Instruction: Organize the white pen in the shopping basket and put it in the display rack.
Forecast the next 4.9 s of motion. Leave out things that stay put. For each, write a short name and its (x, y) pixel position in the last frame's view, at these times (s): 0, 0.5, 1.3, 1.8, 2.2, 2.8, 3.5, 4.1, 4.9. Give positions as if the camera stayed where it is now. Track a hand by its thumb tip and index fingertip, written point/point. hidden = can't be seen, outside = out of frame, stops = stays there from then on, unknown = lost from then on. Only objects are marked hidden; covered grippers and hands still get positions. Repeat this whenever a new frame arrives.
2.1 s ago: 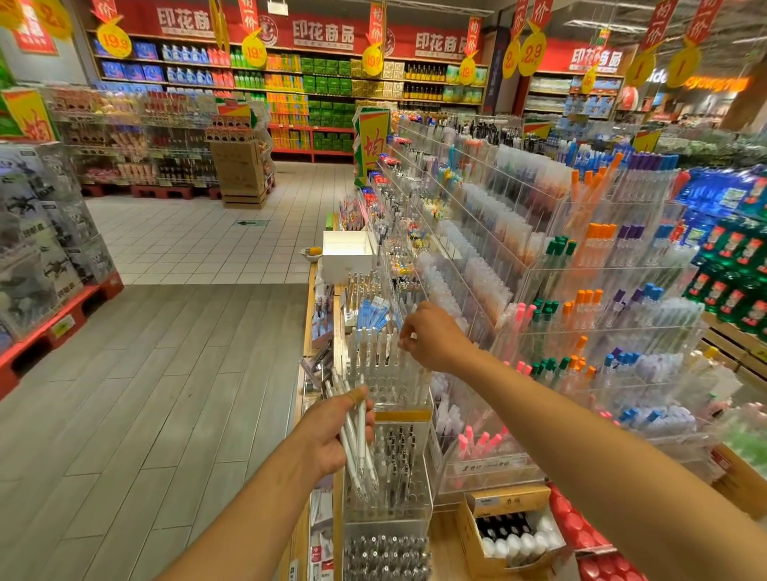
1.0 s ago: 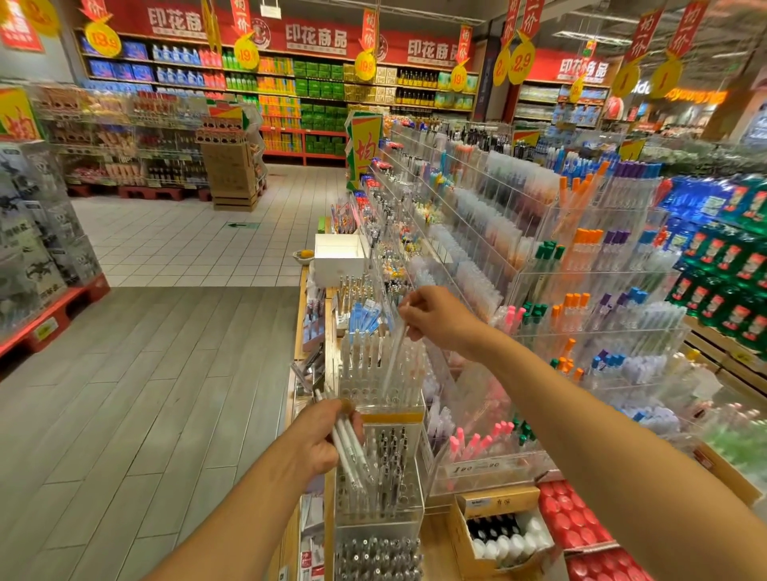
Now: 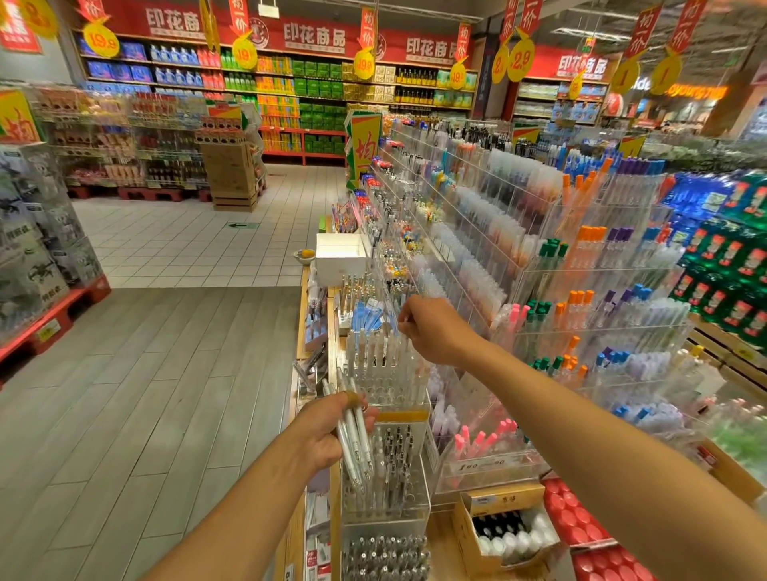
bunch of white pens: (352, 436) (355, 433) (358, 443) (350, 445) (352, 440) (363, 425) (336, 429) (339, 423) (354, 416)
white pen: hidden hidden hidden hidden hidden (374, 416) (408, 339) hidden hidden
left hand: (366, 402)/(371, 403) (372, 401)/(379, 406) (370, 402)/(378, 404) (359, 412)/(370, 415) (364, 407)/(373, 404) (381, 388)/(394, 387) (348, 395)/(356, 398) (353, 388)/(362, 396) (373, 368)/(387, 368)
right hand: (403, 319)/(403, 323) (404, 348)/(405, 348) (411, 312)/(414, 318) (406, 331)/(416, 333) (400, 353)/(409, 348) (376, 364)/(371, 362) (406, 300)/(424, 307) (382, 339)/(410, 346) (377, 338)/(370, 334)

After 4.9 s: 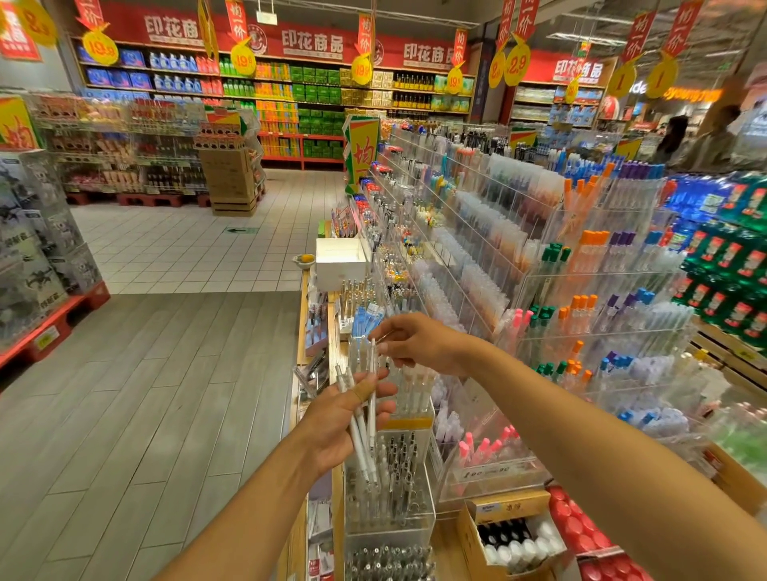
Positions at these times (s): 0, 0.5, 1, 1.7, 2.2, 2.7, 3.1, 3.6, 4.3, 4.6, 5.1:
bunch of white pens: (357, 425) (334, 445) (342, 443) (359, 434) (329, 427) (335, 403) (341, 355) (364, 350) hidden hidden hidden
white pen: (373, 393) (391, 342) hidden hidden hidden hidden hidden hidden hidden hidden hidden
white pen: hidden hidden hidden (371, 433) (400, 362) hidden hidden hidden hidden hidden hidden
left hand: (377, 376)/(390, 375) (351, 408)/(352, 414) (358, 422)/(368, 415) (380, 403)/(389, 393) (339, 374)/(347, 389) (333, 350)/(332, 366) (363, 349)/(349, 356) (375, 355)/(368, 350) (379, 367)/(383, 365) (369, 370)/(373, 379) (413, 410)/(419, 446)
right hand: (380, 346)/(372, 341) (397, 312)/(395, 313) (389, 350)/(388, 348) (358, 378)/(366, 384) (399, 334)/(404, 337) (390, 364)/(394, 360) (409, 373)/(411, 348) (430, 371)/(433, 358) (428, 370)/(429, 365) (430, 370)/(432, 363) (497, 442)/(494, 438)

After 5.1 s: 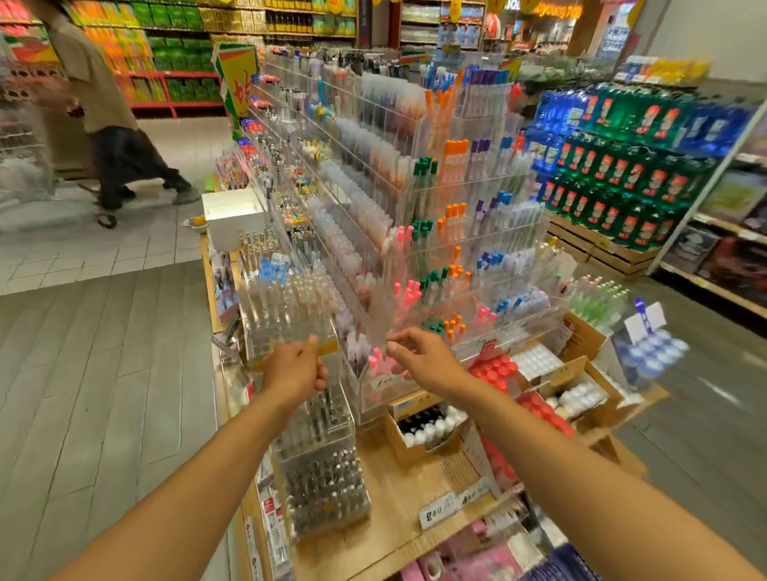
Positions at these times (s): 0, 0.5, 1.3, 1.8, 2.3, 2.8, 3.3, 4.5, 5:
left hand: (312, 336)/(322, 366) (502, 487)/(522, 516) outside (526, 578)/outside (523, 580)/outside outside outside outside outside
right hand: (389, 344)/(389, 343) (619, 503)/(605, 512) outside outside outside outside outside outside outside

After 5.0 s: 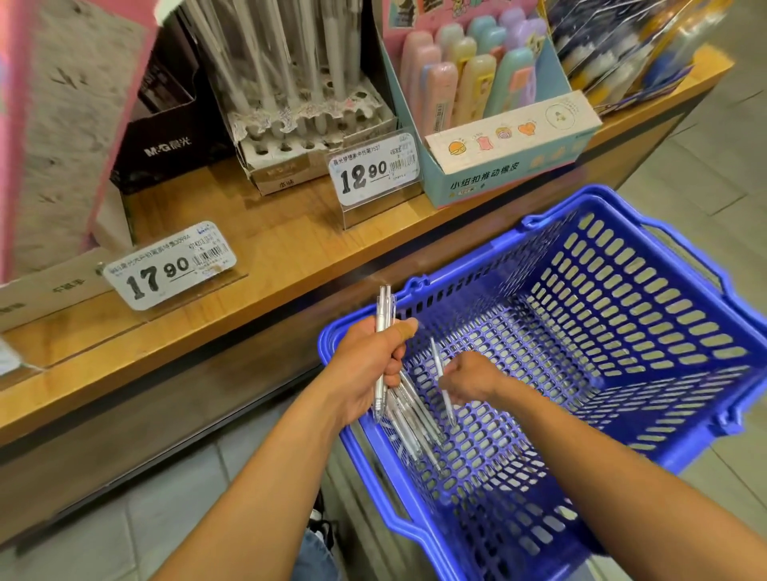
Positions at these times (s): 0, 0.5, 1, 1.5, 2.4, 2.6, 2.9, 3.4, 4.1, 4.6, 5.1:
bunch of white pens: (382, 350) (383, 350) (378, 355) (380, 353) (380, 353) (382, 356) (380, 354) (376, 357) stops
white pen: (442, 380) (398, 358) hidden hidden hidden hidden hidden hidden hidden hidden hidden
white pen: hidden hidden hidden hidden hidden hidden (435, 411) (428, 357) (390, 371) hidden hidden
white pen: hidden hidden hidden hidden hidden hidden hidden hidden hidden (406, 405) (431, 366)
left hand: (416, 324)/(404, 331) (418, 324)/(420, 345) (415, 327)/(405, 329) (420, 322)/(406, 329) (418, 325)/(404, 330) (418, 326)/(410, 331) (420, 324)/(407, 328) (429, 322)/(407, 333) (402, 322)/(393, 333) (405, 319)/(397, 325) (407, 333)/(400, 335)
right hand: (442, 385)/(450, 390) (399, 359)/(400, 353) (423, 406)/(430, 407) (434, 372)/(438, 369) (425, 393)/(425, 394) (426, 419)/(426, 416) (425, 410)/(439, 417) (429, 370)/(426, 363) (419, 401)/(423, 411) (407, 421)/(423, 419) (427, 374)/(431, 372)

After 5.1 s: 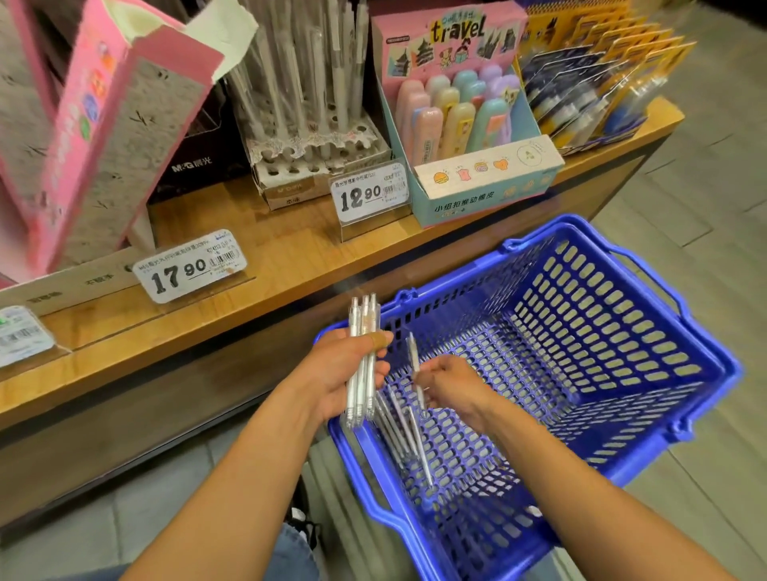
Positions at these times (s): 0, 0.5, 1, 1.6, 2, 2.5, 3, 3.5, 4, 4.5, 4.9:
bunch of white pens: (361, 359) (360, 360) (356, 362) (362, 363) (360, 364) (359, 365) (350, 368) (359, 369) stops
white pen: (416, 373) (383, 357) (377, 368) hidden hidden hidden hidden hidden hidden hidden hidden
white pen: (421, 447) (421, 447) (421, 448) (423, 402) (395, 352) (379, 362) hidden hidden hidden hidden hidden
white pen: hidden hidden hidden hidden hidden hidden (402, 413) (420, 360) (360, 375) hidden hidden
left hand: (394, 338)/(388, 340) (404, 341)/(391, 343) (392, 339)/(385, 340) (395, 340)/(390, 342) (403, 326)/(403, 340) (386, 340)/(380, 342) (387, 341)/(380, 341) (397, 334)/(389, 344) (389, 343)/(385, 350) (389, 338)/(381, 340) (391, 339)/(390, 340)
right hand: (413, 380)/(416, 379) (381, 376)/(391, 367) (427, 435)/(429, 422) (422, 395)/(424, 395) (393, 344)/(395, 327) (408, 361)/(411, 364) (397, 412)/(410, 410) (412, 355)/(414, 348) (387, 345)/(386, 346) (398, 426)/(397, 425) (408, 410)/(420, 416)

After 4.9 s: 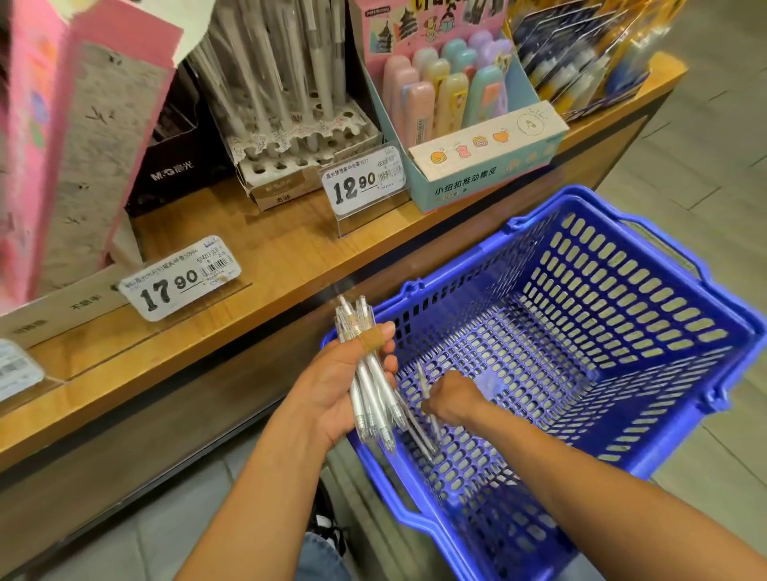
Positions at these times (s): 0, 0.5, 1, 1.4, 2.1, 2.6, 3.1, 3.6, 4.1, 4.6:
bunch of white pens: (369, 374) (371, 375) (367, 380) (367, 379) (372, 375) (368, 380) (370, 377) (339, 410) hidden hidden
white pen: (428, 401) (384, 370) hidden hidden hidden hidden hidden hidden hidden hidden
white pen: hidden hidden hidden (408, 409) (411, 364) hidden hidden hidden hidden hidden
white pen: hidden hidden hidden hidden (416, 439) (416, 439) (453, 436) (501, 434) hidden hidden
left hand: (403, 335)/(401, 335) (404, 328)/(405, 337) (394, 347)/(394, 333) (397, 347)/(396, 335) (407, 328)/(411, 337) (392, 345)/(393, 334) (396, 350)/(398, 343) (385, 380)/(396, 386) unknown
right hand: (425, 405)/(438, 409) (377, 373)/(380, 356) (418, 367)/(420, 370) (413, 416)/(417, 404) (404, 365)/(406, 347) (406, 381)/(410, 378) (405, 410)/(413, 408) (496, 385)/(497, 400) unknown

